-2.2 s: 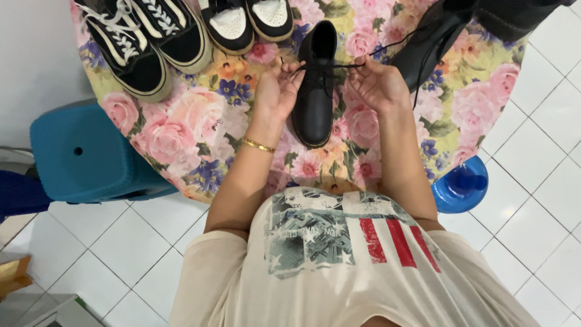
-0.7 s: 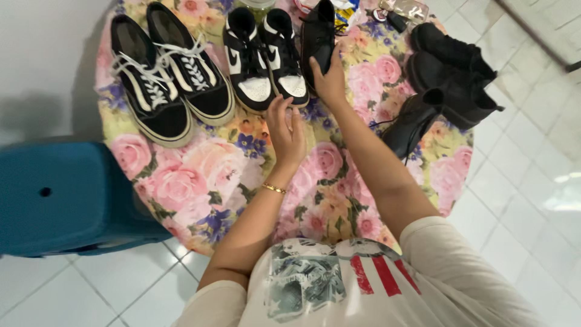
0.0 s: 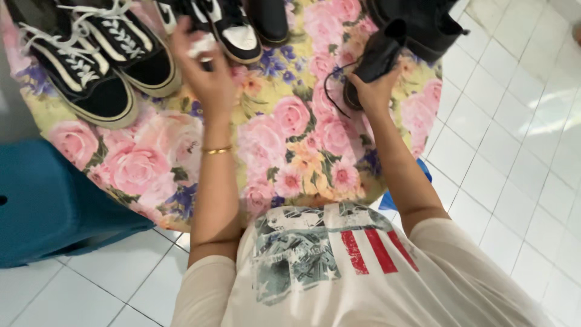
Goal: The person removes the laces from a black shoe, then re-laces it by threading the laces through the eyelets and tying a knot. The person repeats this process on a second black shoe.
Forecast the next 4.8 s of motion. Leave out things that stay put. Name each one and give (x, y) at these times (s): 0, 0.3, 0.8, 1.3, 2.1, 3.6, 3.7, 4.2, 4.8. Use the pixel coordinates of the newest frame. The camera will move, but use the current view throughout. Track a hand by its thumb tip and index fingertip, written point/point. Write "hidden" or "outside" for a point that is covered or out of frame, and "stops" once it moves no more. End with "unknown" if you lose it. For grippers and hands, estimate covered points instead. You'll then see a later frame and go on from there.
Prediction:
black leather lace-up shoe: (375, 64) (393, 66) (365, 46) (319, 120) (299, 126) (305, 126) stops
black shoelace: (332, 84) (344, 86) (327, 54) (279, 143) (303, 147) (303, 150) (306, 165) (313, 173) (319, 171)
left hand: (213, 49)/(183, 23) (177, 48)/(142, 20) (226, 66)/(212, 43) (215, 47)/(211, 33) (291, 85)/(272, 74) (23, 171)/(53, 173) (36, 173)/(76, 169) (304, 148)/(301, 148) (303, 133)/(301, 132)
right hand: (351, 77)/(400, 59) (376, 69)/(413, 55) (371, 36)/(361, 29) (307, 134)/(336, 88) (329, 129)/(327, 127) (476, 135)/(473, 122) (469, 136)/(465, 128) (326, 151)/(329, 148) (317, 140)/(322, 131)

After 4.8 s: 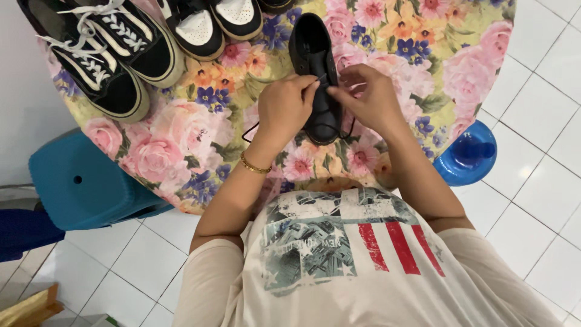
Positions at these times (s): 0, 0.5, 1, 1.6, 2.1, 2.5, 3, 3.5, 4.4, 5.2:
black leather lace-up shoe: (316, 79) (316, 81) (313, 78) (314, 79) (289, 77) (303, 85) (305, 79) (305, 79) (313, 79) (318, 88)
black shoelace: (340, 127) (342, 122) (339, 120) (344, 83) (340, 97) (344, 109) (331, 105) (334, 111) (345, 111) (310, 78)
left hand: (317, 84)/(315, 83) (330, 91)/(329, 88) (328, 95)/(327, 94) (318, 80)/(315, 69) (301, 114)/(314, 62) (316, 103)/(299, 91) (299, 86)/(299, 83) (300, 87)/(298, 85) (306, 89)/(306, 81) (21, 79)/(11, 70)
right hand: (338, 90)/(345, 78) (344, 89)/(343, 81) (341, 87)/(337, 81) (430, 52)/(431, 54) (344, 75)/(333, 71) (374, 73)/(366, 72) (311, 89)/(307, 79) (315, 91)/(311, 86) (317, 94)/(315, 85) (521, 28)/(529, 11)

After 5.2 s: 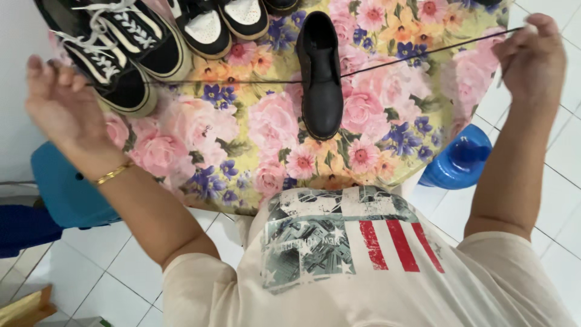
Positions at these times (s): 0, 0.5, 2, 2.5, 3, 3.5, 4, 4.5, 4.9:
black leather lace-up shoe: (320, 75) (320, 75) (320, 75) (320, 75) (320, 75) (312, 41) (313, 29) (322, 29) (324, 34)
black shoelace: (321, 79) (356, 104) outside (355, 29) (337, 45) (313, 42) (313, 36) (316, 40) (316, 44)
left hand: (44, 69)/(35, 61) outside unknown
right hand: (519, 39)/(527, 23) outside outside unknown

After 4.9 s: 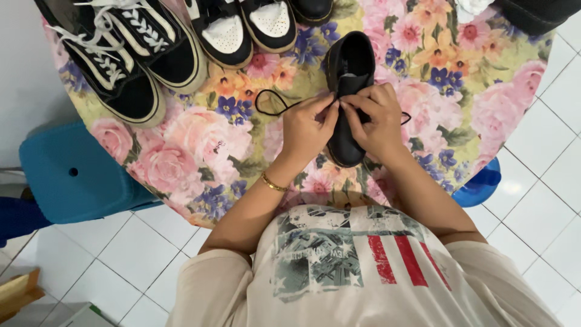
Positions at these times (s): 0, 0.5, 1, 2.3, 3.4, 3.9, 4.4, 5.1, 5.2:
black shoelace: (340, 104) (339, 103) (339, 104) (341, 105) (264, 103) (258, 109) (290, 112) stops
left hand: (337, 102)/(333, 92) (332, 98)/(330, 99) (333, 99)/(328, 97) (329, 100)/(327, 99) (103, 85)/(108, 83) (158, 77)/(133, 81) (334, 127)/(320, 66) (359, 100)/(353, 81) (355, 100)/(354, 92)
right hand: (345, 104)/(346, 98) (343, 105)/(345, 98) (343, 105)/(345, 98) (345, 108)/(347, 99) (380, 74)/(380, 67) (378, 73)/(378, 66) (333, 115)/(334, 107) (363, 89)/(365, 88) (364, 86)/(365, 86)

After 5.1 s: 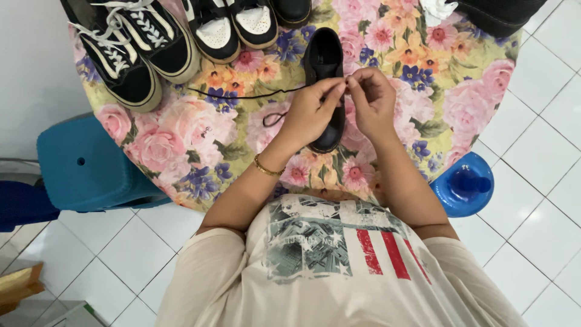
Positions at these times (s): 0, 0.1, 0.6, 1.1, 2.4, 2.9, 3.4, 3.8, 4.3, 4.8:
black shoelace: (280, 98) (282, 99) (275, 102) (273, 107) (291, 103) (336, 86) (338, 84) (330, 84) (327, 88) (327, 92)
left hand: (344, 89)/(341, 73) (342, 91)/(342, 84) (327, 92)/(327, 92) (327, 96)/(325, 98) (337, 87)/(331, 74) (283, 110)/(283, 102) (239, 93)/(239, 98) (195, 84)/(209, 86) (124, 81)/(134, 70) (243, 69)/(246, 70)
right hand: (350, 82)/(352, 81) (351, 79)/(352, 80) (335, 96)/(348, 82) (337, 93)/(349, 82) (362, 84)/(361, 83) (499, 44)/(488, 39) (538, 76)/(542, 73) (518, 70)/(508, 71) (498, 74)/(514, 64) (391, 70)/(398, 69)

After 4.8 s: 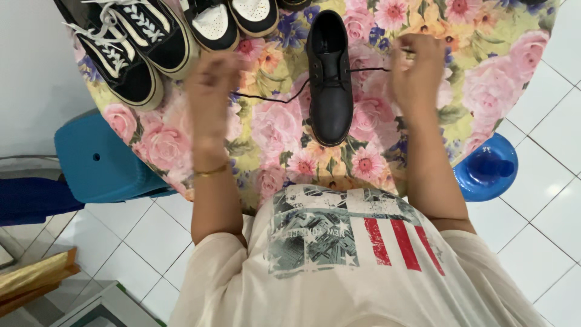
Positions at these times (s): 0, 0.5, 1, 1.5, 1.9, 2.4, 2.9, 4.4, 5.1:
black shoelace: (327, 77) (336, 76) (335, 76) (342, 73) (346, 72) (345, 72) (396, 56) (330, 59) (323, 64)
left hand: (234, 60)/(237, 60) (338, 61)/(333, 60) (345, 63)/(343, 62) (346, 63)/(345, 62) (351, 65)/(348, 59) (356, 64)/(342, 36) (342, 104)/(328, 32) (326, 65)/(314, 64) (314, 71)/(312, 61)
right hand: (397, 47)/(404, 45) (348, 68)/(347, 63) (353, 67)/(347, 67) (355, 65)/(355, 64) (357, 64)/(355, 64) (358, 61)/(357, 60) (511, 22)/(503, 26) (332, 59)/(331, 54) (324, 66)/(324, 66)

